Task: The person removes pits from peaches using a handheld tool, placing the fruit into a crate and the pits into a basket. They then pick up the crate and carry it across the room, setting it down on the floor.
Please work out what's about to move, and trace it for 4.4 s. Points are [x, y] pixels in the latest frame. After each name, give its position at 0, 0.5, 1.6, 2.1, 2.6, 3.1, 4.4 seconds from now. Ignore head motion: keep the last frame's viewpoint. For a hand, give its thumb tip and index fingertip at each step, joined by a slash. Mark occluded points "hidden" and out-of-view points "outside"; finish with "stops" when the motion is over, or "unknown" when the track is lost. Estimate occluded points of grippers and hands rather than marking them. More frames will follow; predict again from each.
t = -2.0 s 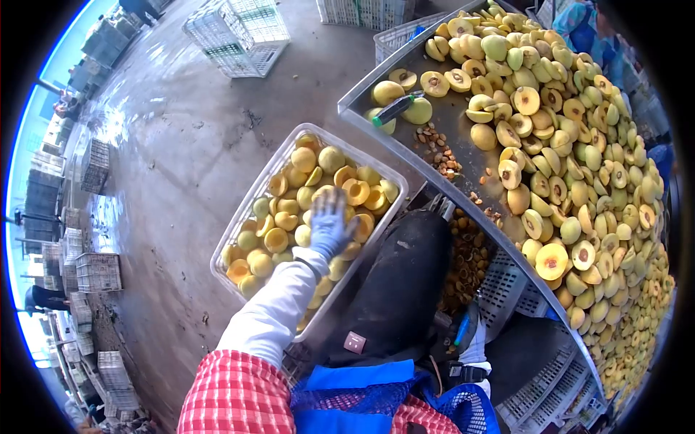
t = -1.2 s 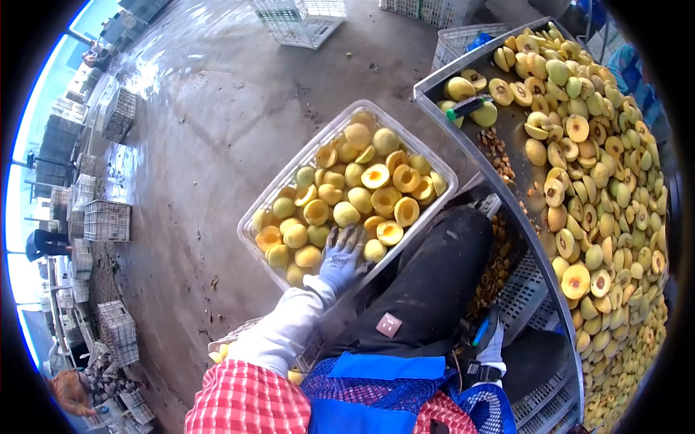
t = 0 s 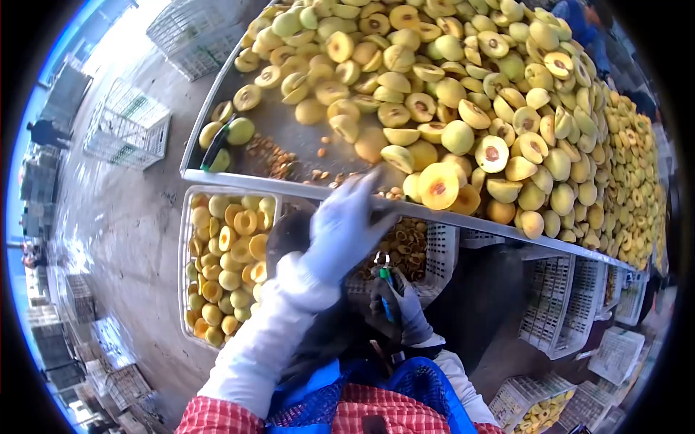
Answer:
pitting tool with blue and green handle: [386, 284] [420, 271] [404, 277] [381, 277] [398, 278] [414, 266] [368, 301]
large yellow peach half: [438, 186] [399, 233] [314, 281] [262, 226] stops
small yellow-green peach half: [344, 128] [344, 128] [344, 128] [344, 128] [344, 128] [350, 134] [352, 274]
left hand: [387, 213]/[376, 173] [413, 225]/[404, 203] [275, 269]/[279, 257] [242, 215]/[237, 207] [239, 197]/[226, 188] [359, 144]/[351, 126] [347, 260]/[354, 255]
right hand: [379, 280]/[376, 273] [414, 279]/[422, 266] [418, 266]/[395, 291] [392, 262]/[370, 280] [401, 265]/[386, 281] [409, 266]/[403, 265] [361, 302]/[361, 291]

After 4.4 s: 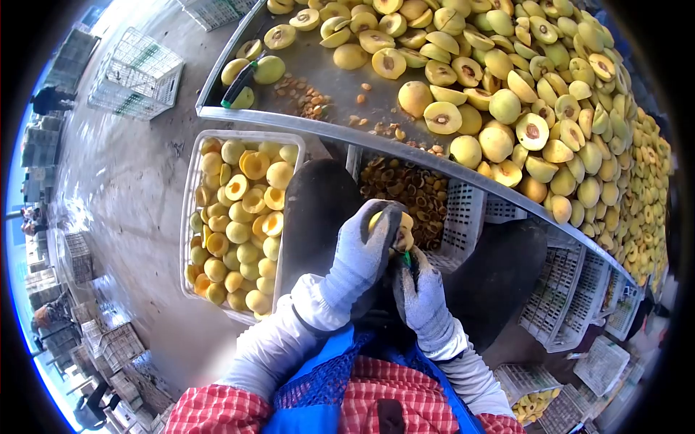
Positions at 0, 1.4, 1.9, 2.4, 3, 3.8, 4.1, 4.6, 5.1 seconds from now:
pitting tool with blue and green handle: [407, 263] [378, 246] [400, 254] [444, 238] [424, 228] [379, 284] [377, 277] [410, 256] [385, 242]
yellow peach half: [443, 117] [443, 117] [443, 117] [452, 94] [402, 196] [377, 226] [383, 227] [264, 212] hidden
left hand: [394, 212]/[398, 209] [200, 245]/[188, 236] [213, 220]/[199, 213] [456, 128]/[458, 100] [405, 189]/[390, 164] [374, 239]/[363, 209] [377, 242]/[366, 219] [227, 211]/[239, 210] [227, 194]/[210, 177]
right hand: [400, 262]/[399, 250] [389, 230]/[368, 248] [415, 241]/[396, 252] [452, 234]/[428, 244] [415, 231]/[418, 230] [394, 257]/[367, 287] [394, 256]/[357, 281] [424, 241]/[402, 265] [401, 227]/[372, 240]

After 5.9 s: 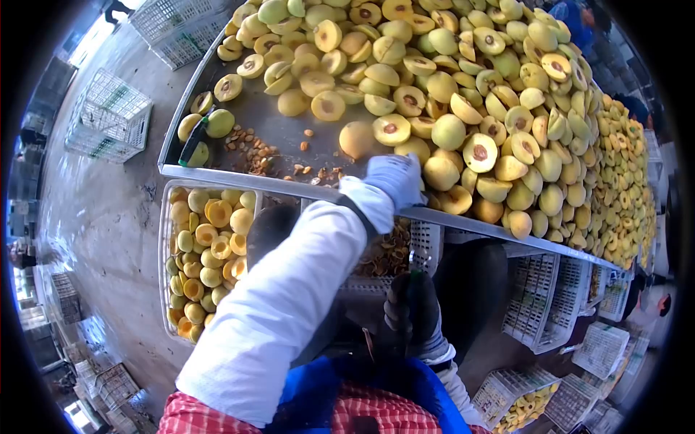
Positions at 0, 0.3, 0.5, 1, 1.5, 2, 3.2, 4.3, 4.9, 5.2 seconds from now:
pitting tool with blue and green handle: [413, 277] [430, 278] [382, 286] [351, 308] [335, 303] [323, 310] [336, 304] [229, 159] [232, 216] [144, 258]
pale yellow peach half: [414, 179] [392, 229] [361, 269] [335, 287] [312, 282] [314, 286] hidden hidden hidden hidden
left hand: [424, 200]/[406, 170] [386, 241]/[395, 195] [344, 264]/[368, 231] [329, 275]/[346, 273] [313, 278]/[316, 263] [315, 277]/[323, 269] [229, 342]/[207, 328] [210, 315]/[195, 305] outside outside
right hand: [426, 272]/[398, 287] [422, 279]/[410, 274] [368, 294]/[372, 281] [346, 316]/[346, 292] [332, 312]/[331, 291] [317, 309]/[315, 319] [334, 277]/[328, 287] [217, 160]/[229, 155] [225, 229]/[230, 214] [140, 275]/[151, 250]

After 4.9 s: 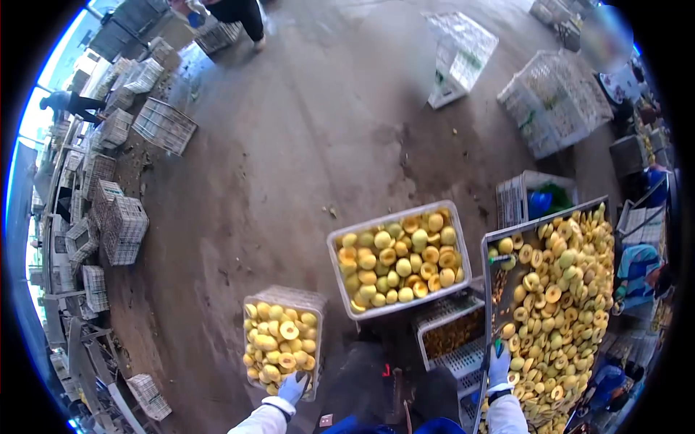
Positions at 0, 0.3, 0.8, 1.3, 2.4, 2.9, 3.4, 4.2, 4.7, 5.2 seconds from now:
white plastic crate of pitted peach halves: [399, 259] [399, 259] [399, 259] [399, 259] [400, 257] [402, 242] [372, 158] [353, 108] stops
pitting tool with blue and green handle: [498, 347] [479, 319] [440, 206] [424, 152] [323, 258] [319, 241] [299, 141] [289, 89] [223, 90] [235, 148]
left hand: [308, 376]/[304, 375] [264, 365]/[266, 366] [225, 173]/[225, 173] [292, 49]/[292, 53] [451, 222]/[463, 222] [448, 204]/[458, 205] [415, 119]/[420, 119] [396, 77]/[405, 77] [356, 46]/[361, 48] [304, 84]/[310, 89]
right hand: [493, 344]/[497, 342] [472, 320]/[480, 317] [431, 204]/[436, 212] [415, 146]/[414, 156] [332, 252]/[324, 257] [328, 236]/[325, 238] [309, 141]/[302, 141] [297, 86]/[293, 89] [230, 85]/[227, 89] [191, 170]/[193, 170]

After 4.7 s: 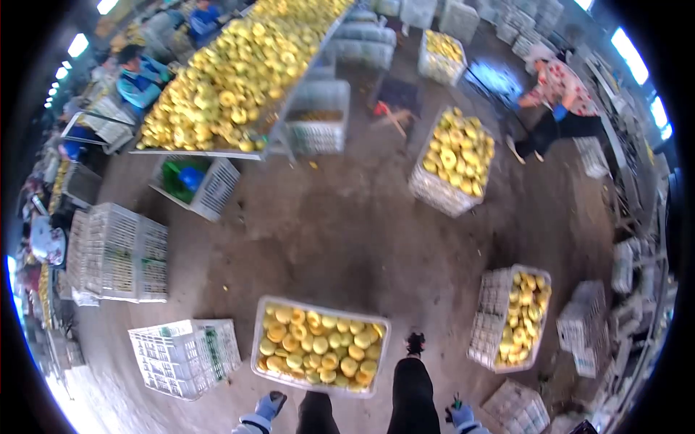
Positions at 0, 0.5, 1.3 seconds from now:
pitting tool with blue and green handle: [456, 405] [462, 316] [437, 143]
left hand: [285, 397]/[280, 395] [374, 338]/[368, 336] [293, 256]/[285, 268]
right hand: [445, 409]/[450, 406] [508, 321]/[506, 322] [430, 149]/[431, 150]

